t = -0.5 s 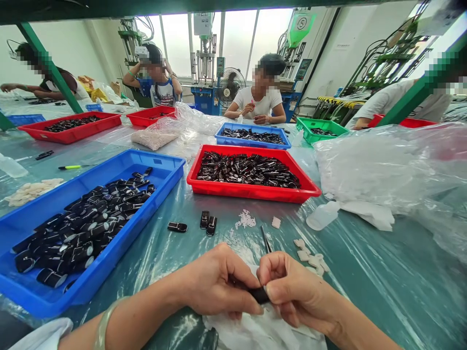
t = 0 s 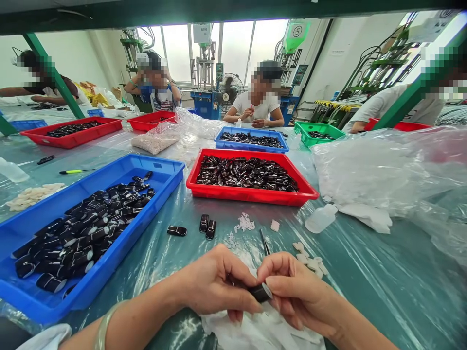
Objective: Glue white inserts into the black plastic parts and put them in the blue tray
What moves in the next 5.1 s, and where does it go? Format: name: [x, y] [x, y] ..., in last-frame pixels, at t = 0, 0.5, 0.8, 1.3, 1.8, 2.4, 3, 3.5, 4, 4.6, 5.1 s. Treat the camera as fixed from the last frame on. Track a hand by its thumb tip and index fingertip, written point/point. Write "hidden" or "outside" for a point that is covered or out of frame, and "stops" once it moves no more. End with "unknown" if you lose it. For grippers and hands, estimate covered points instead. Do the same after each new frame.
black plastic part: [260, 293] [249, 269] [206, 232] hidden hidden hidden hidden hidden hidden hidden hidden
black plastic part: [177, 230] [177, 230] [177, 230] [177, 230] [177, 230] [177, 230] [178, 232] [198, 250] [245, 258] [246, 264] [246, 264]
left hand: [264, 316]/[266, 313] [252, 286]/[254, 285] [209, 243]/[211, 252] unknown
right hand: [266, 280]/[258, 282] [254, 259]/[251, 267] [255, 256]/[249, 256] [246, 266]/[244, 263] [251, 262]/[248, 262] [252, 259]/[248, 259] [252, 259]/[247, 259] [251, 264]/[242, 254] [250, 273]/[245, 271] [245, 277]/[247, 285] [244, 278]/[246, 289]

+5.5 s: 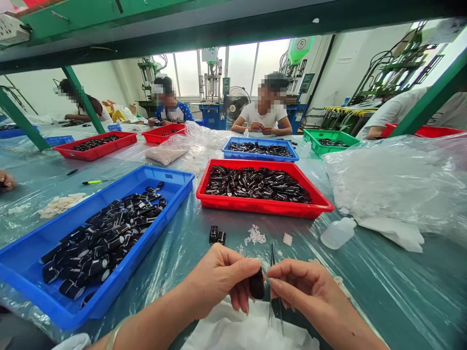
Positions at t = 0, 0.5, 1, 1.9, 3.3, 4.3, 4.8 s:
black plastic part: [256, 283] [256, 279] [256, 275] [275, 303] [273, 303] [275, 306] [276, 308]
translucent glue bottle: [337, 233] [337, 233] [328, 243] [300, 270] [303, 277] [304, 282] [303, 281]
left hand: [261, 256]/[264, 291] [265, 264]/[263, 288] [266, 271]/[267, 284] [281, 325]/[282, 330] [280, 318]/[281, 335] [279, 325]/[280, 335] [280, 328]/[278, 342]
right hand: [266, 276]/[266, 284] [318, 235]/[340, 212] unknown

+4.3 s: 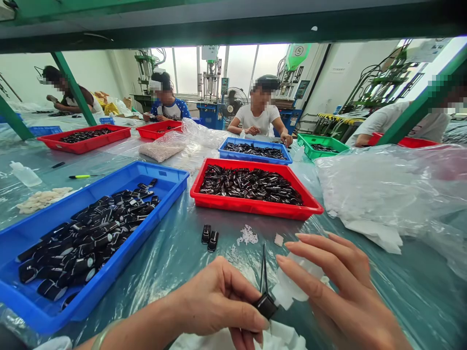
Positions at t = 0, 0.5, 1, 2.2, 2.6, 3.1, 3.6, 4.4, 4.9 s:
black plastic part: [266, 306] [266, 308] [267, 308] [264, 298] [258, 285] [251, 272] [254, 276] [258, 286] [257, 286]
translucent glue bottle: [294, 282] [293, 280] [291, 278] [292, 271] [319, 231] [316, 236] stops
small white insert: [279, 239] [279, 239] [279, 239] [279, 239] [279, 239] [279, 239] [278, 240] [263, 279] [260, 277]
left hand: [268, 324]/[269, 335] [269, 328]/[267, 341] [268, 326]/[268, 340] [269, 317]/[271, 329] [265, 304]/[268, 312] [263, 286]/[262, 291] [263, 292]/[265, 300] [267, 304]/[271, 311] [265, 305]/[272, 310]
right hand: [310, 274]/[280, 266] [304, 269]/[277, 263] [305, 264]/[277, 259] [305, 259]/[282, 248] [303, 233]/[309, 234] [310, 231]/[324, 219] [281, 244]/[276, 249] [268, 278]/[264, 286] [266, 283]/[260, 286]

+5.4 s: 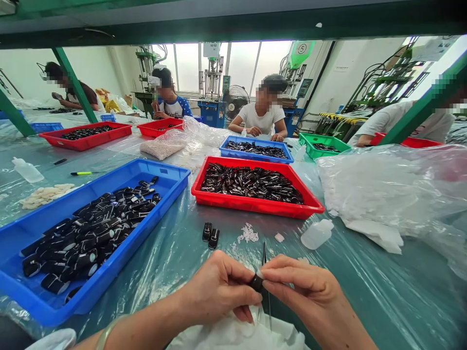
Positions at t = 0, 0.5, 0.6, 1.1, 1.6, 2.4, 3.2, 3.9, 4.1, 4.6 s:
black plastic part: [256, 283] [254, 282] [255, 282] [236, 246] [230, 242] [237, 251] [249, 272] stops
left hand: [263, 298]/[270, 307] [258, 296]/[264, 307] [258, 295]/[262, 305] [241, 232]/[245, 253] [228, 221]/[240, 245] [246, 247]/[248, 263] [251, 285]/[257, 294] stops
right hand: [264, 279]/[254, 276] [260, 283]/[249, 280] [260, 284]/[249, 279] [260, 258]/[251, 264] [242, 252]/[239, 266] [251, 248]/[247, 260] [267, 262]/[257, 271] [266, 266]/[254, 273] [265, 267]/[254, 272] [262, 265]/[252, 270]

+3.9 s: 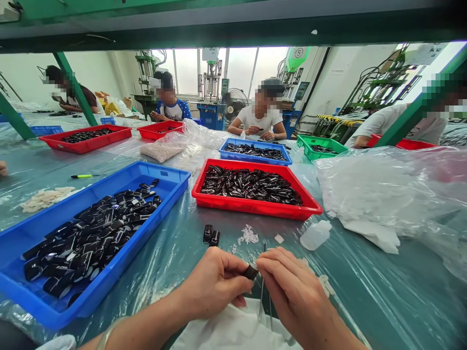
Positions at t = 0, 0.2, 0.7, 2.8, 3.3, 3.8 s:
left hand: [249, 284]/[257, 296] [251, 284]/[257, 295] [251, 283]/[257, 295] [55, 250]/[88, 236] [117, 220]/[122, 210] [137, 226]/[136, 229]

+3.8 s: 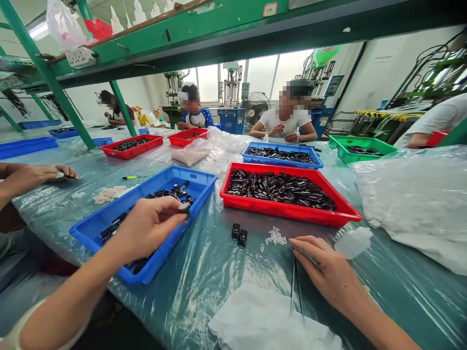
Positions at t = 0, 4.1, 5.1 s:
black plastic part: [183, 208] [280, 275] [279, 273]
left hand: [186, 216]/[184, 219] [280, 287]/[284, 282] [280, 285]/[283, 274]
right hand: [299, 247]/[289, 244] [287, 274]/[287, 269] unknown

